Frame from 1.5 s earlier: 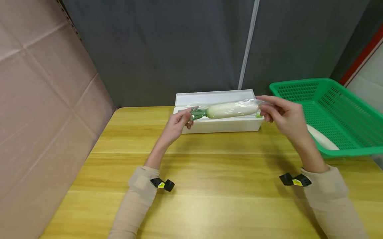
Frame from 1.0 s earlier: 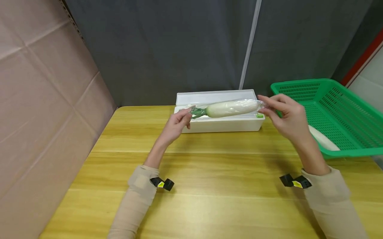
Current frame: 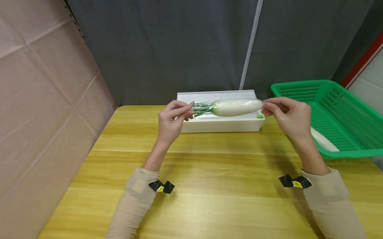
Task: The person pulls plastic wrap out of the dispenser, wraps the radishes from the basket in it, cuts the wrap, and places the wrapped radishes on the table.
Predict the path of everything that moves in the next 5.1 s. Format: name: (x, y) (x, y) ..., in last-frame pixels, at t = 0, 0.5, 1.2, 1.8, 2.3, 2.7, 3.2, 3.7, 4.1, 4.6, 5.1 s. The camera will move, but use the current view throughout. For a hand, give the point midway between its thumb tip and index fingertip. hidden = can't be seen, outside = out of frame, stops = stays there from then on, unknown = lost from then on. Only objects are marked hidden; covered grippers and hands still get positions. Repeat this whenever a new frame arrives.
plastic-wrapped white radish with green top: (228, 108) (226, 108) (230, 115) (229, 105) (219, 108) (207, 112) (204, 108) (195, 105) (184, 104) (173, 105) (166, 106)
left hand: (192, 108) (188, 106) (193, 108) (190, 100) (217, 117) (215, 117) (211, 111) (202, 107) (188, 103) (176, 102) (169, 104)
right hand: (266, 103) (264, 107) (247, 118) (245, 116) (233, 118) (223, 124) (220, 122) (223, 119) (229, 117) (236, 114) (245, 113)

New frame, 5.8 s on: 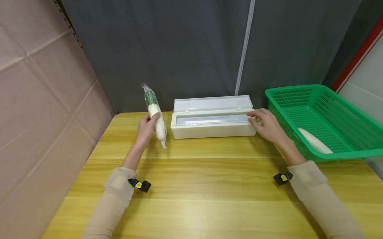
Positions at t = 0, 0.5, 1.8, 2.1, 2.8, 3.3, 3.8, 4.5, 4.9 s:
plastic-wrapped white radish with green top: (156, 116) (149, 122) (131, 126) (128, 128) (128, 128) (128, 127) (126, 132) stops
left hand: (157, 116) (150, 122) (128, 132) (125, 133) (125, 132) (124, 127) (136, 123) (164, 121) (176, 122)

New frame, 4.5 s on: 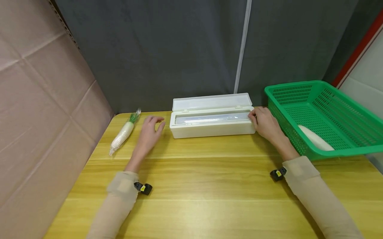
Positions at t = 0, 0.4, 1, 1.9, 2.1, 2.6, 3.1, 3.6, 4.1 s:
left hand: (163, 121) (175, 122) (179, 122) (176, 116) stops

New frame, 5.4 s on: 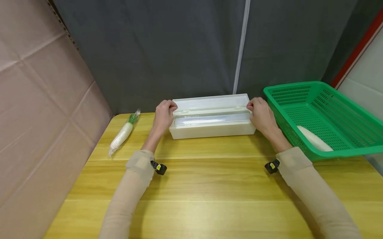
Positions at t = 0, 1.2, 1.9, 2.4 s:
clear sheet of plastic wrap: (212, 114) (210, 111) (210, 107) (211, 103)
left hand: (175, 107) (171, 101) (168, 93) (166, 86)
right hand: (251, 107) (251, 100) (254, 89) (257, 82)

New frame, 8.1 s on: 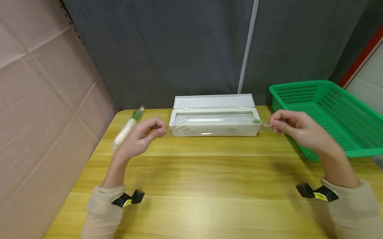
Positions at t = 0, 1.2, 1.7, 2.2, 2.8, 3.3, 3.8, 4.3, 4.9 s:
clear sheet of plastic wrap: hidden (215, 139) (214, 144) (215, 148) stops

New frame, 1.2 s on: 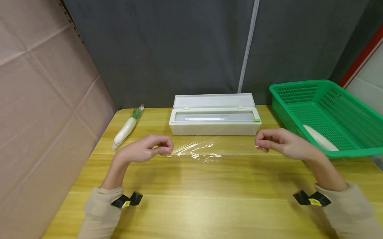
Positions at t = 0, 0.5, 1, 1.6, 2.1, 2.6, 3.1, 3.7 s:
clear sheet of plastic wrap: (215, 138) (214, 143) (215, 147) stops
left hand: (169, 154) (171, 160) (174, 168) (175, 171) (176, 172) (179, 168) (180, 169) (180, 165)
right hand: (260, 146) (255, 160) (259, 169) (256, 173) (253, 172) (253, 169) (253, 170) (253, 165)

